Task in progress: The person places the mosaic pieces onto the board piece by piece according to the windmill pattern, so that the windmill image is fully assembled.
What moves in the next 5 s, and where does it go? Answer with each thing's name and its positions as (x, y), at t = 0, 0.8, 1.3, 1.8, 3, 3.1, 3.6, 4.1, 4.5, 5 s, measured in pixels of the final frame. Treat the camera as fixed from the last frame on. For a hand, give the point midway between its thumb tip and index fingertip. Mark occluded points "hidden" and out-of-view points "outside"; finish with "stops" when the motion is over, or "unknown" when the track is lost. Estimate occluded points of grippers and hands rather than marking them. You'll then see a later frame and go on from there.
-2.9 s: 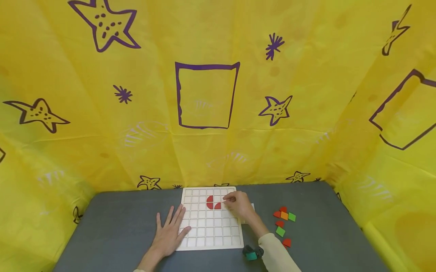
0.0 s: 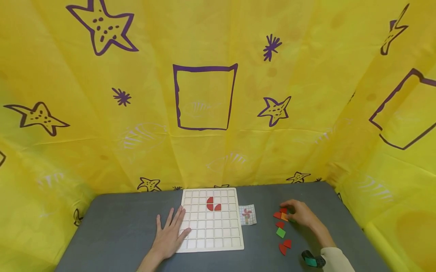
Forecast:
red quarter-circle mosaic piece: (283, 210) (285, 210) (285, 210) (284, 209) (269, 203) (266, 202) (254, 200) (241, 202) (232, 201) (226, 205)
right hand: (281, 214) (282, 215) (284, 215) (283, 214) (267, 205) (264, 204) (252, 202) (238, 203) (229, 202) (223, 205)

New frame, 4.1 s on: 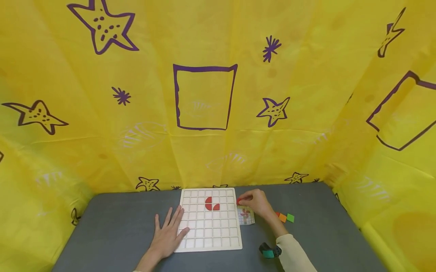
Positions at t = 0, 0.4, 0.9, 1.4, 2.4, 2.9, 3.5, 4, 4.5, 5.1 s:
red quarter-circle mosaic piece: (239, 202) (231, 200) (224, 204) stops
right hand: (236, 203) (228, 202) (222, 205) (220, 207) (226, 203) (238, 202) (253, 204) (266, 208) (272, 213) (274, 218)

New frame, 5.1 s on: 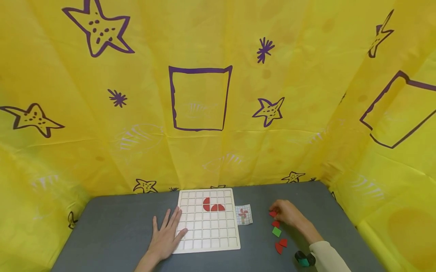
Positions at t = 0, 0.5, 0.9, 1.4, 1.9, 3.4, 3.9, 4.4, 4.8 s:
red quarter-circle mosaic piece: (272, 214) (273, 212) (273, 212) (274, 210) (272, 204) (248, 197) (237, 201) (229, 204) (221, 208)
right hand: (272, 217) (271, 217) (271, 216) (271, 213) (269, 207) (247, 200) (235, 204) (227, 205) (221, 209)

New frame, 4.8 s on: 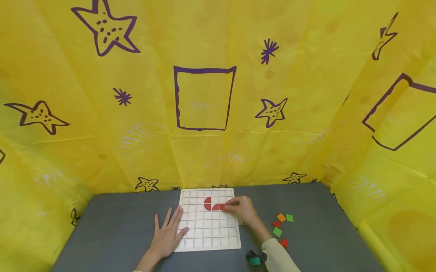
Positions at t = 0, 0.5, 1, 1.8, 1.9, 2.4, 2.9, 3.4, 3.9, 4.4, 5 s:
red quarter-circle mosaic piece: (223, 207) (217, 211) (215, 214) stops
right hand: (222, 208) (215, 212) (212, 215) (212, 216) (212, 216) (219, 210) (230, 208) (247, 205) (261, 213) (272, 220) (274, 227)

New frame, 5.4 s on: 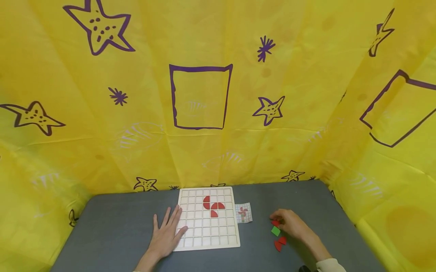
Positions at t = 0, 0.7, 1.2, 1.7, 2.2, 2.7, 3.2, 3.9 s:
red quarter-circle mosaic piece: (276, 224) (273, 226) (272, 226) (272, 224) (269, 219) (264, 213) (258, 210) (246, 211)
right hand: (273, 226) (271, 228) (267, 232) (268, 231) (263, 223) (259, 216) (254, 213) (244, 211)

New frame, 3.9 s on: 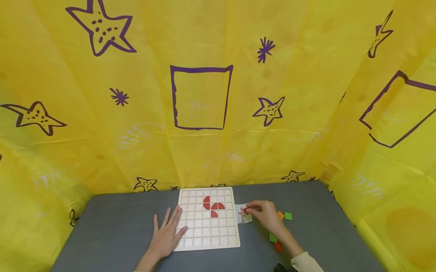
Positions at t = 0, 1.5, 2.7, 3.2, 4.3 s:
red quarter-circle mosaic piece: (246, 211) (216, 220) stops
right hand: (244, 211) (214, 219) (212, 221) (215, 220) (251, 221)

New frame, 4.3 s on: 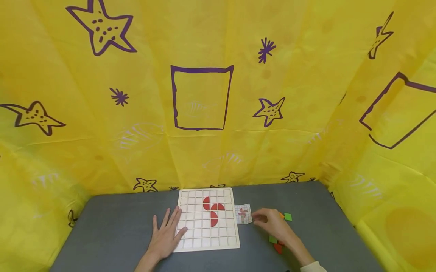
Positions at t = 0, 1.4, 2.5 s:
red quarter-circle mosaic piece: (281, 243) (283, 242) (288, 237)
right hand: (251, 222) (280, 248) (283, 245)

